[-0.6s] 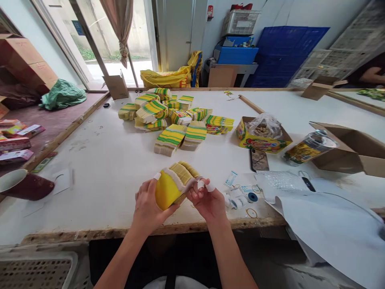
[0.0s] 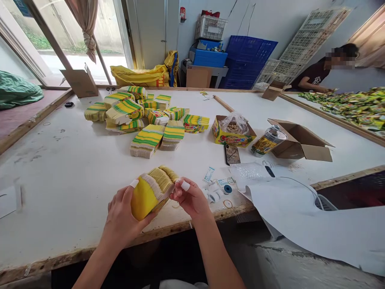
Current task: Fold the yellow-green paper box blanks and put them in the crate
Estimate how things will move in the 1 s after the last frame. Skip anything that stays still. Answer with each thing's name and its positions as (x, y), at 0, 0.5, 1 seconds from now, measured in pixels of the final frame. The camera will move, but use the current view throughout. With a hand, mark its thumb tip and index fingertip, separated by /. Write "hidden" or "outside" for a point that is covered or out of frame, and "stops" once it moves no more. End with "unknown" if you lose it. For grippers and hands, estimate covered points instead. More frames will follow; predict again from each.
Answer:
stack of yellow-green box blanks: (152, 193) (155, 196) (163, 199)
left hand: (153, 208)/(136, 188) (154, 213)/(141, 190) (157, 220)/(148, 195)
right hand: (180, 181)/(177, 186) (184, 176)/(188, 185) (186, 174)/(187, 180)

